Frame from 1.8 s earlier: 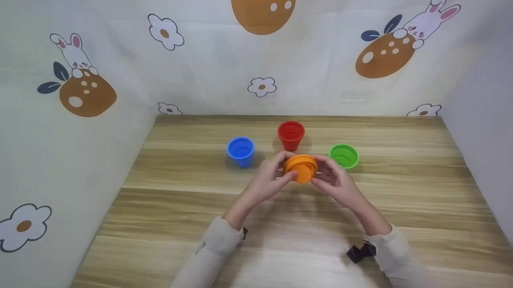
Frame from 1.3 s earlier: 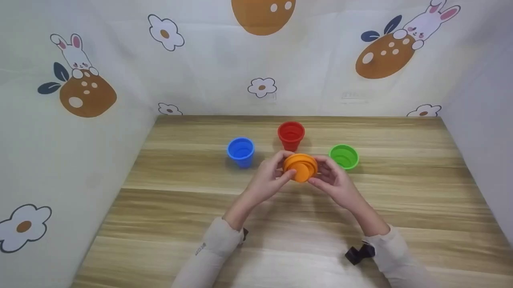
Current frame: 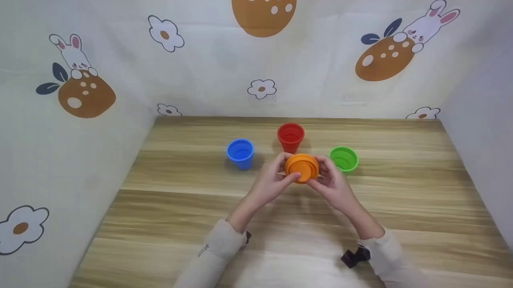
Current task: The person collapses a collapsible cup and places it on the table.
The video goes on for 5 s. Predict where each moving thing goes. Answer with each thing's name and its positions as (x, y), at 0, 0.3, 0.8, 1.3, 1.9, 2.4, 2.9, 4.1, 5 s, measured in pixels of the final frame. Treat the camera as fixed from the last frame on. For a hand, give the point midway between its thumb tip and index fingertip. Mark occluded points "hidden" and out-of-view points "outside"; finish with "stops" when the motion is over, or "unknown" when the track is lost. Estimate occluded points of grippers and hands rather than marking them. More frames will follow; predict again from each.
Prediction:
orange collapsible cup: (302, 168) (303, 167) (305, 167) (299, 173) (295, 169) (293, 172) (289, 171) (281, 184) (281, 184)
left hand: (298, 169) (299, 170) (296, 169) (290, 171) (286, 167) (283, 172) (280, 178) (282, 170) (312, 158)
right hand: (304, 171) (306, 170) (306, 170) (307, 171) (302, 168) (297, 172) (294, 178) (298, 171) (347, 156)

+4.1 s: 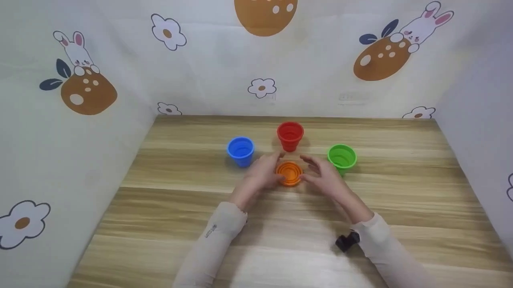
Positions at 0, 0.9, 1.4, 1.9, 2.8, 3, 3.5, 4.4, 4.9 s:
green collapsible cup: (341, 158) (341, 158) (341, 159) (334, 165) (308, 190) (308, 189) (311, 177) (307, 181) (310, 176)
left hand: (282, 167) (311, 155) (325, 162) (319, 166) (296, 183) (296, 180) (300, 171) (299, 176) (298, 177)
right hand: (297, 168) (345, 153) (348, 162) (340, 163) (312, 183) (313, 180) (315, 175) (311, 176) (316, 172)

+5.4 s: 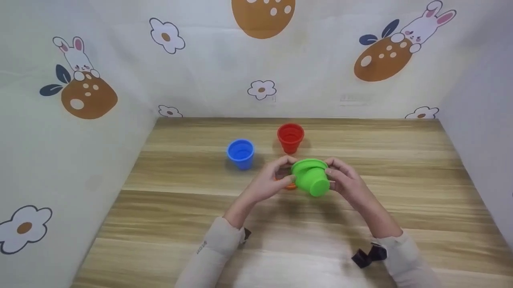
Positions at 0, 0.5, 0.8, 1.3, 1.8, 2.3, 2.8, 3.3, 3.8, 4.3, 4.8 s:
green collapsible cup: (311, 176) (309, 177) (308, 180) (306, 181) (304, 176) (305, 172) (307, 166) (305, 161) (306, 156) stops
left hand: (295, 173) (300, 174) (301, 179) (299, 175) (300, 167) (299, 166) (303, 158) (295, 156) (295, 155) (293, 154) (301, 157)
right hand: (319, 172) (313, 174) (308, 174) (309, 174) (308, 171) (308, 168) (310, 162) stops

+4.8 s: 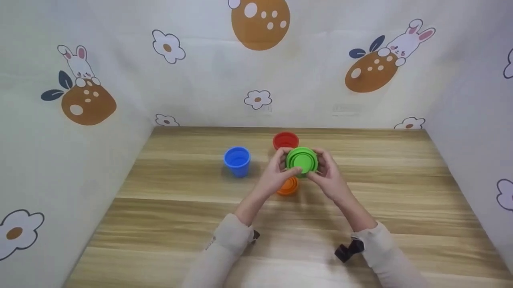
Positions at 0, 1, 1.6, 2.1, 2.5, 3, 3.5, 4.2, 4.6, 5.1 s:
green collapsible cup: (302, 162) (307, 161) (313, 164) (312, 179) stops
red collapsible cup: (285, 142) (285, 142) (285, 142) (285, 142) (285, 142) (285, 142) (284, 146) (286, 145) (288, 146) (292, 157)
left hand: (296, 163) (299, 161) (304, 165) (302, 181) (303, 181) (297, 149) (277, 143) (278, 145) (279, 144) (285, 150)
right hand: (304, 165) (314, 164) (320, 167) (316, 180) (317, 180) (307, 158) (293, 147) (292, 145) (294, 145) (299, 154)

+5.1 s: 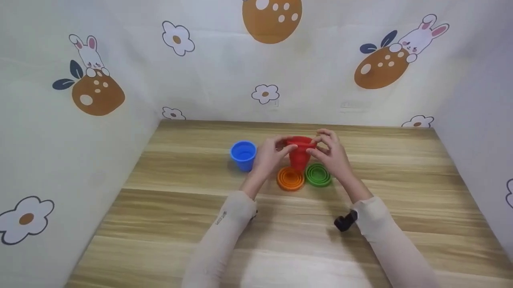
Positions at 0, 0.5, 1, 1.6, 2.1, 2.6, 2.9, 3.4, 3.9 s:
red collapsible cup: (300, 152) (305, 169) (308, 181) (304, 176) (303, 164) (304, 165) (306, 162) stops
left hand: (292, 145) (296, 165) (300, 175) (294, 171) (294, 160) stops
right hand: (306, 150) (310, 162) (313, 175) (309, 171) (310, 163) (310, 162) (312, 162) (312, 162) (315, 157)

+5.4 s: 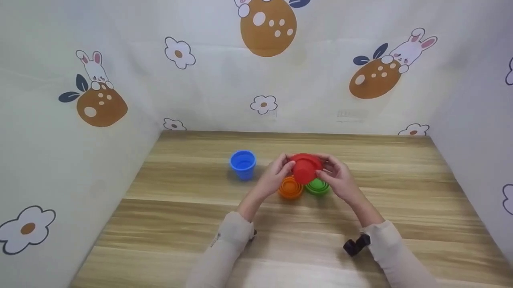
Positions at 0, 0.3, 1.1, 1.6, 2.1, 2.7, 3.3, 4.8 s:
left hand: (293, 164) (294, 165) (295, 164) (297, 175) (298, 172) (295, 169) (295, 169) (296, 164)

